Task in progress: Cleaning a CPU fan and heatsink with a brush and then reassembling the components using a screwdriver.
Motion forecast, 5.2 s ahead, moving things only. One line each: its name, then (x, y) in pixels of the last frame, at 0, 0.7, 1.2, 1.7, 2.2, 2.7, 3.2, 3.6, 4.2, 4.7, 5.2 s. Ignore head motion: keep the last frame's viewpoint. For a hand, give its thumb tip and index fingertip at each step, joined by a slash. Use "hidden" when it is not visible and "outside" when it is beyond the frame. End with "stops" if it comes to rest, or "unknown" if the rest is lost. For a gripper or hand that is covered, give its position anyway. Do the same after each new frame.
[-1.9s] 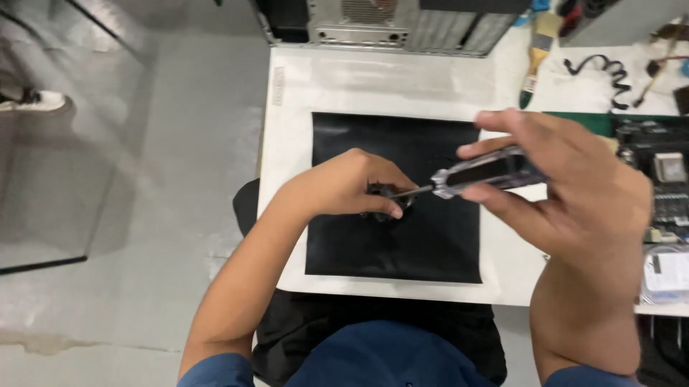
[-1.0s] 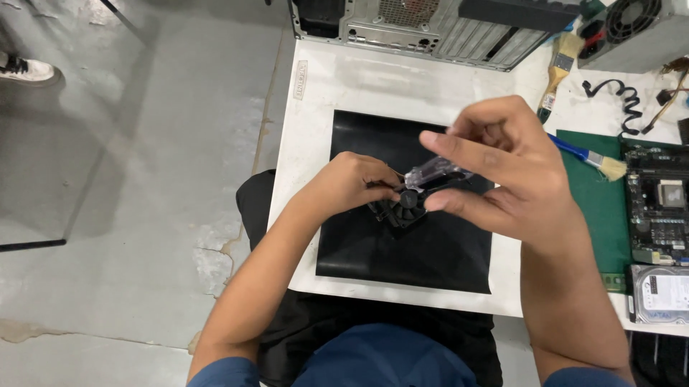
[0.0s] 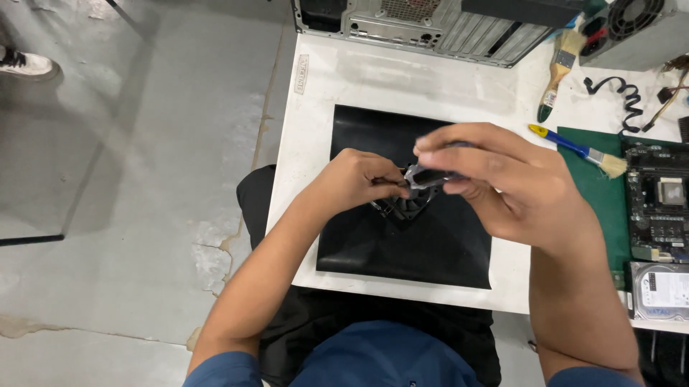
clear-handled screwdriver: (433, 172) (435, 165) (439, 169) (436, 168) (439, 165) (449, 167) (431, 163) (443, 172) (446, 153) (519, 154) (649, 242)
left hand: (406, 196)/(404, 190) (413, 204)/(395, 177) (416, 189)/(416, 178) (405, 184)/(403, 185) (414, 185)/(391, 182) (423, 189)/(397, 172) (424, 207)/(428, 159) (418, 204)/(402, 179) (420, 198)/(399, 169) (406, 188)/(404, 184) (451, 175)/(463, 160)
right hand: (453, 166)/(429, 160) (415, 196)/(428, 135) (420, 183)/(430, 145) (419, 185)/(427, 133) (416, 177)/(426, 120) (419, 167)/(423, 119) (418, 162)/(420, 127) (412, 173)/(421, 124) (426, 167)/(452, 109) (500, 165)/(572, 94) outside

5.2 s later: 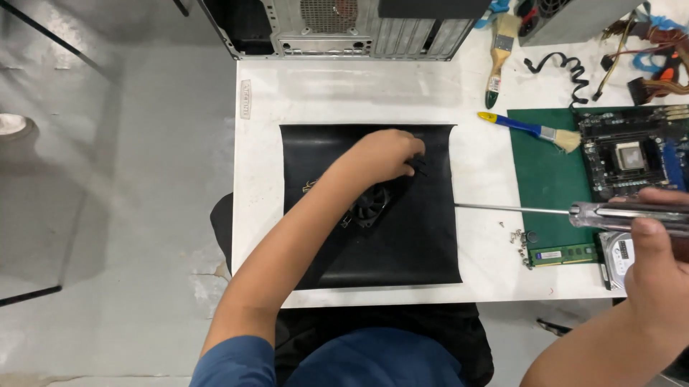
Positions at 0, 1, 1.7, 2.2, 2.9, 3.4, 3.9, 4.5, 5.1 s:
clear-handled screwdriver: (598, 215) (404, 96) (413, 93) stops
black CPU fan: (369, 204) (355, 192) (294, 177) (321, 168) (339, 170) (336, 157) (341, 156) (338, 161) (338, 164)
blue and yellow brush: (531, 129) (531, 129) (525, 124) (572, 134) (412, 190) (409, 200) (410, 212) (408, 178) (401, 181)
left hand: (407, 174)/(416, 157) (373, 215)/(335, 163) (250, 155)/(310, 138) (292, 148)/(327, 129) (303, 159)/(335, 121) (304, 153)/(333, 113) (309, 153)/(336, 112) (305, 154)/(331, 115) (307, 154)/(340, 116)
right hand: (637, 216)/(648, 196) (405, 95)/(393, 87) (507, 120)/(507, 108) (557, 128)/(583, 133) (405, 200)/(412, 192) (407, 207)/(410, 201) (412, 216)/(415, 214) (410, 181)/(415, 179) (400, 189)/(404, 185)

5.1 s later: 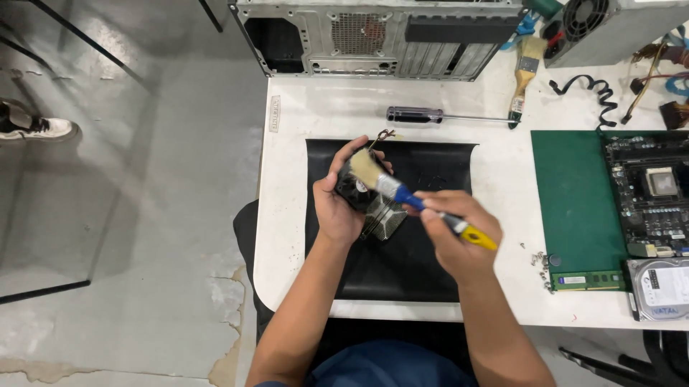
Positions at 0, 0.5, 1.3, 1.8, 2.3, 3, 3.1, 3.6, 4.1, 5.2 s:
black CPU fan: (358, 183) (354, 178) (348, 176) (348, 176) (347, 178) (345, 180) (344, 179) (348, 184) (348, 185) (364, 182)
blue and yellow brush: (420, 203) (427, 201) (402, 230) (398, 228) (429, 220) (433, 220) (412, 231) (416, 221) (422, 219) (450, 225)
left hand: (331, 173)/(364, 138) (321, 172)/(353, 135) (319, 176)/(351, 137) (317, 175)/(351, 135) (317, 174)/(351, 136) (316, 176)/(348, 138) (316, 175)/(348, 137) (321, 182)/(352, 141) (324, 180)/(354, 142) (359, 225)/(369, 152)
right hand: (419, 212)/(423, 208) (428, 210)/(431, 207) (404, 235)/(403, 229) (399, 235)/(400, 230) (436, 224)/(436, 219) (445, 229)/(446, 224) (413, 236)/(416, 233) (418, 231)/(424, 228) (430, 229)/(431, 223) (451, 221)/(456, 218)

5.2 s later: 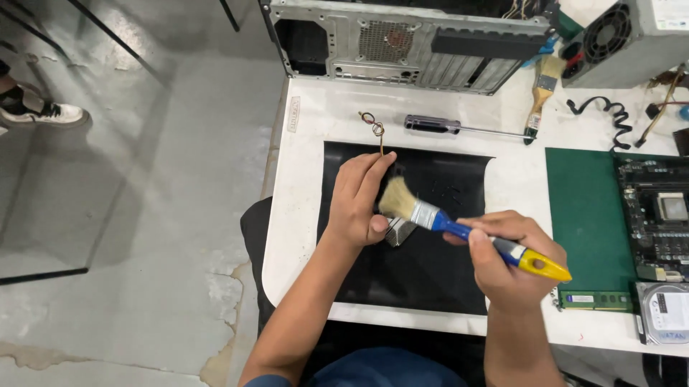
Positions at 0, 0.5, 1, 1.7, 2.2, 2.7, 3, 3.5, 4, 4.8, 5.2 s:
black CPU fan: (386, 185) (392, 203) (394, 196) (409, 198) (405, 189) (387, 191) (388, 192) (382, 188) (377, 184) (398, 209) (401, 219)
blue and yellow brush: (469, 233) (482, 242) (478, 250) (486, 228) (476, 248) (443, 254) (441, 261) (445, 268) (465, 291) (498, 245) (517, 250)
left hand: (381, 227)/(391, 157) (396, 250)/(407, 165) (391, 243)/(402, 162) (402, 241)/(417, 168) (388, 228)/(409, 153) (389, 168)/(390, 158) (392, 159)/(391, 155) (336, 158)/(391, 157) (342, 159)/(384, 156) (371, 169)/(424, 175) (412, 214)/(425, 200)
right hand: (471, 229)/(475, 227) (428, 215)/(433, 189) (418, 239)/(409, 229) (442, 194)/(440, 178) (420, 225)/(414, 213) (403, 222)/(401, 211) (404, 228)/(405, 214) (401, 250)/(404, 231) (409, 260)/(413, 239) (459, 208)/(459, 190) (461, 218)/(457, 203)

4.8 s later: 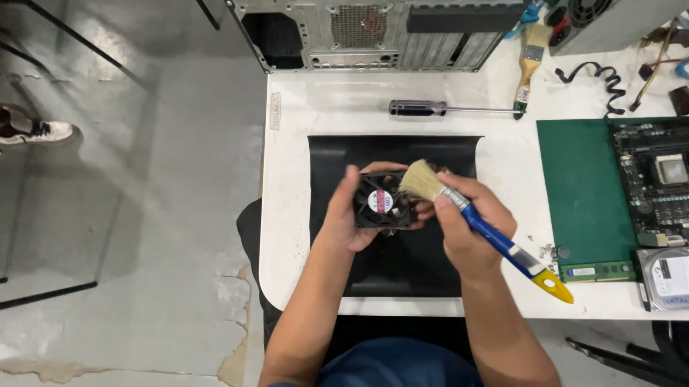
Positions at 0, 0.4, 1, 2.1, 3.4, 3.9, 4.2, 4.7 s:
black CPU fan: (382, 200) (384, 211) (377, 210) (382, 214) (402, 222) (384, 205) (388, 191) (337, 169)
blue and yellow brush: (484, 229) (503, 232) (509, 233) (544, 268) (502, 205) (522, 220) (487, 234) (556, 279)
left hand: (351, 162)/(407, 162) (395, 205)/(408, 188) (391, 209)/(402, 189) (389, 222)/(397, 200) (404, 243)/(420, 220) (383, 223)/(408, 202) (375, 176)/(403, 146) (339, 191)/(354, 150)
right hand: (442, 195)/(441, 176) (445, 204)/(440, 188) (439, 221)/(429, 208) (456, 261)/(442, 244) (425, 215)/(414, 209) (450, 235)/(435, 232) (428, 213)/(426, 193) (500, 259)/(494, 247)

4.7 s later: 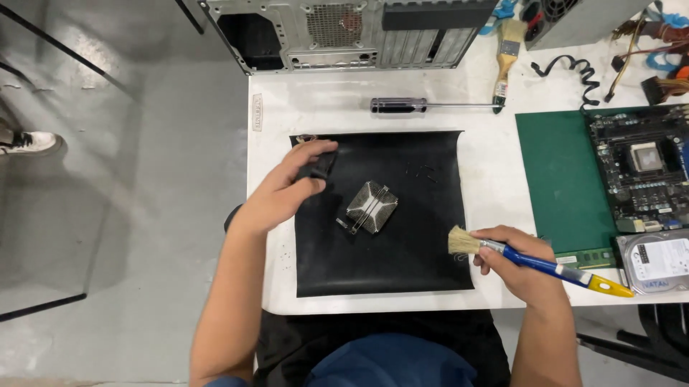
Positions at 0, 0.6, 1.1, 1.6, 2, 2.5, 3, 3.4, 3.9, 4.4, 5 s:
black CPU fan: (320, 164) (497, 193) (453, 218) (442, 227) (442, 227) (442, 227) (442, 227) (442, 227) hidden hidden hidden
blue and yellow brush: (536, 264) (526, 311) (520, 306) (536, 276) (522, 270) (516, 267) (519, 269) (516, 256) (434, 221) (446, 220) (440, 231)
silver metal heatsink: (371, 207) (371, 207) (371, 207) (377, 207) (368, 205) (365, 207) (365, 207) (371, 206) (358, 210) (347, 203) (351, 203)
metal heatsink retention clip: (367, 212) (367, 212) (367, 212) (374, 208) (365, 206) (363, 199) (354, 164) stops
left hand: (321, 186)/(334, 145) (486, 207)/(514, 164) (452, 261)/(484, 212) (393, 234)/(340, 188) (364, 246)/(342, 182) (340, 217)/(338, 202) (332, 170)/(328, 146) (379, 231)/(361, 186) (343, 209)/(361, 182) (342, 202)/(351, 180) (349, 205)/(355, 182)
right hand: (482, 247)/(476, 236) (478, 317)/(466, 304) (478, 316)/(462, 309) (483, 272)/(486, 254) (472, 266)/(473, 249) (463, 262)/(466, 245) (468, 264)/(471, 248) (467, 249)/(470, 233) (383, 226)/(386, 212) (400, 204)/(407, 193) (394, 215)/(401, 206)

